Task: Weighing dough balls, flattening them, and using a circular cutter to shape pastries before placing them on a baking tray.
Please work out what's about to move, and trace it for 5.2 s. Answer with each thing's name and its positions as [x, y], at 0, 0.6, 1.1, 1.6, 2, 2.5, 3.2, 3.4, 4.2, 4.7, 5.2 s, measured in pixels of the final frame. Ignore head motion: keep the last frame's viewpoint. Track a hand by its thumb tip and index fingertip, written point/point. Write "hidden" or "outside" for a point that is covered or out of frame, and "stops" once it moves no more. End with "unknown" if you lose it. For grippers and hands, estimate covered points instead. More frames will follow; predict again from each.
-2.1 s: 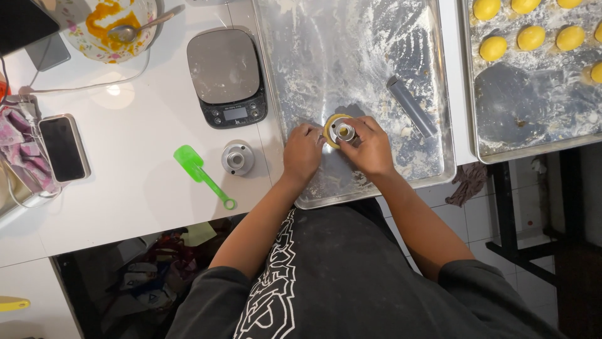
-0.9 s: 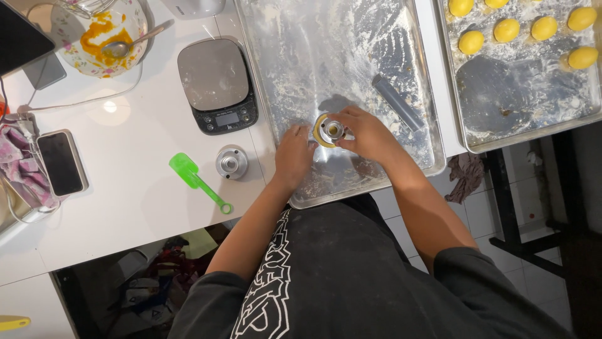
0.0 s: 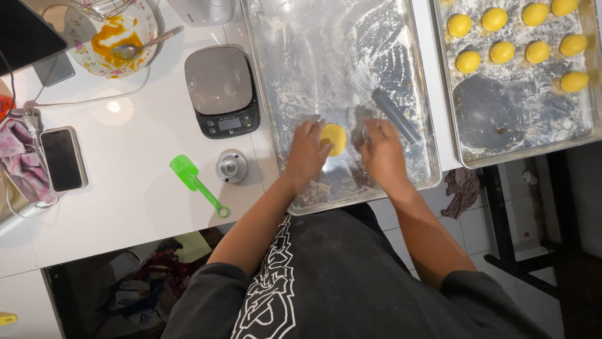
round metal doughnut cutter: [369, 135] [380, 132] [380, 132] [380, 132] [377, 131] [334, 139] stops
left hand: [330, 147]/[322, 125] [315, 135]/[323, 124] [325, 163]/[327, 123] [320, 154]/[322, 125] [324, 155]/[319, 131] [321, 151]/[313, 132] [314, 148]/[313, 133] [319, 142]/[317, 132] [317, 142]/[317, 131] [316, 144]/[317, 133] [312, 147]/[312, 135]
right hand: [368, 142]/[365, 121] [348, 136]/[339, 125] [335, 160]/[348, 128] [343, 155]/[351, 124] [376, 140]/[381, 120] [336, 147]/[334, 129] [363, 137]/[351, 122] [351, 140]/[340, 128] [344, 148]/[338, 125] [330, 150]/[327, 132] [338, 142]/[333, 119]

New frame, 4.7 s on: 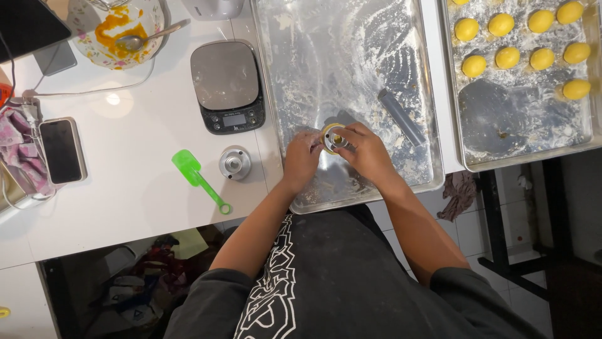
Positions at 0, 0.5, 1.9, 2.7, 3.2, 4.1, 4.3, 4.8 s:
round metal doughnut cutter: [337, 139] [336, 138] [334, 139] [331, 141] [329, 141] [362, 131] [382, 137] [398, 146]
flat round of yellow dough: [332, 133] [332, 133] [332, 133] [332, 133] [332, 133] [344, 144] stops
left hand: [322, 143]/[322, 132] [317, 146]/[318, 134] [226, 185]/[219, 174] [199, 198]/[192, 188] [257, 187]/[256, 179] [330, 146]/[323, 141] [334, 149]/[327, 145] [331, 151]/[331, 146]
right hand: [336, 149]/[333, 131] [345, 142]/[341, 119] [332, 138]/[337, 128] [330, 140]/[334, 132] [323, 137]/[336, 133] [365, 124]/[369, 127] [384, 130]/[390, 132] [363, 146]/[356, 132]

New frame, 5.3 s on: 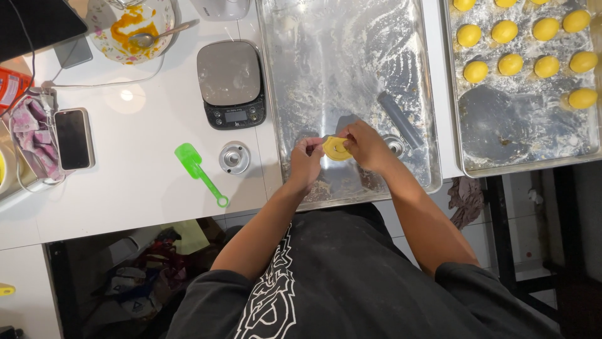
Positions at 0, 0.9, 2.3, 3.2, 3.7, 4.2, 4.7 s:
flat round of yellow dough: [337, 148] [344, 150] [336, 144] [341, 153] [340, 154] [343, 164] [356, 159]
thin strip of yellow dough scrap: hidden hidden [320, 153] [321, 154] [311, 166] [314, 155] [305, 158]
left hand: [320, 150]/[321, 143] [325, 141]/[331, 146] [314, 122]/[323, 132] [318, 169]/[316, 165] [310, 169]/[311, 163] [298, 157]/[301, 147] [338, 158]/[351, 161]
right hand: [346, 142]/[343, 137] [355, 140]/[352, 128] [349, 135]/[347, 142] [352, 148]/[347, 142] [345, 154]/[342, 137] [347, 162]/[341, 154] [371, 152]/[363, 140]

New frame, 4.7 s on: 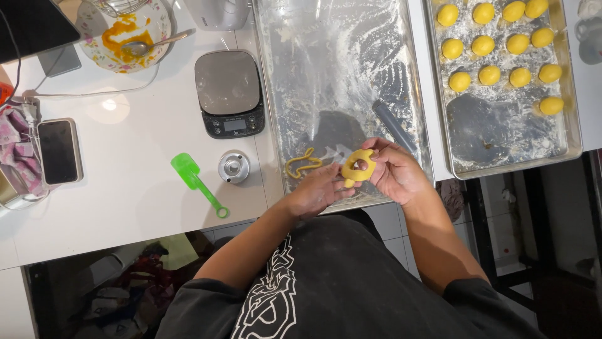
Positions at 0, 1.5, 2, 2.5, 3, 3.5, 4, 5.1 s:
flat round of yellow dough: [358, 165] [307, 41] [291, 15] [289, 8] [288, 6] [287, 6] [282, 14] [282, 14]
small yellow dough plug: [349, 183] [313, 180] [313, 180] [313, 180] [313, 180] [313, 180] [313, 180] hidden
left hand: [340, 164]/[353, 166] [301, 44]/[292, 27] [277, 29]/[270, 17] [291, 29]/outside [286, 29]/outside [288, 32]/outside [284, 60]/[276, 30] [267, 194]/[270, 184]
right hand: [373, 157]/[365, 146] [315, 44]/[315, 33] [316, 16]/[312, 8] [304, 16]/outside [295, 24]/outside [306, 23]/outside [338, 55]/[322, 27] [312, 180]/[313, 171]

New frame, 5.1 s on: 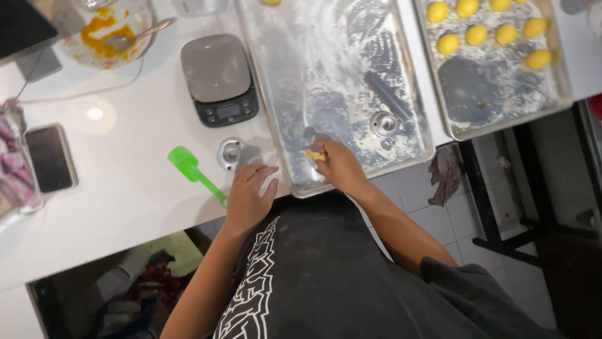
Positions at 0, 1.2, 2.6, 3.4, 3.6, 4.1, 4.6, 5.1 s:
thin strip of yellow dough scrap: [314, 155] [465, 91] [462, 99] stops
yellow dough ball: outside outside outside [376, 105] [326, 121] [321, 131] hidden hidden
grey pipe rolling pin: [388, 96] [388, 96] [388, 96] [388, 96] [388, 96] [383, 95] [386, 92] [372, 116]
left hand: [276, 179]/[277, 168] [338, 128]/[333, 124] [256, 213]/[251, 205] [285, 155]/[281, 149] [298, 150]/[295, 144] [332, 138]/[318, 119] [335, 141]/[334, 127] [334, 136]/[333, 116]
right hand: [318, 162]/[318, 153] [478, 83]/[486, 70] outside [355, 118]/[365, 92] [324, 141]/[334, 97] [391, 106]/[399, 95] [392, 106]/[400, 99] [377, 129]/[376, 122]

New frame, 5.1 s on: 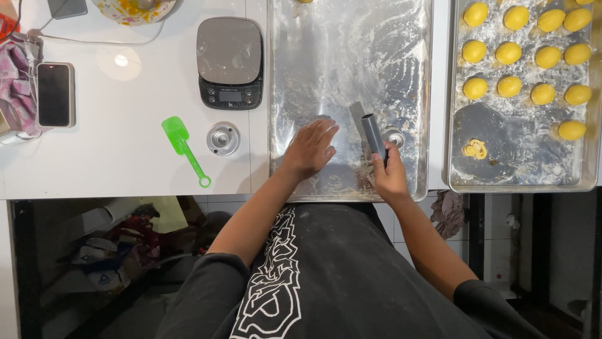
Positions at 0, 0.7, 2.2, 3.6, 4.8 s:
grey pipe rolling pin: [375, 140] [344, 135] [324, 136] [326, 151] [327, 111]
left hand: [333, 149]/[336, 128] [325, 162]/[313, 132] [306, 119]/[309, 90] [313, 154]/[306, 128] [319, 140]/[317, 127]
right hand: [375, 154]/[378, 147] [349, 147]/[353, 133] [337, 127]/[345, 106] [335, 163]/[345, 139] [344, 111]/[337, 106]

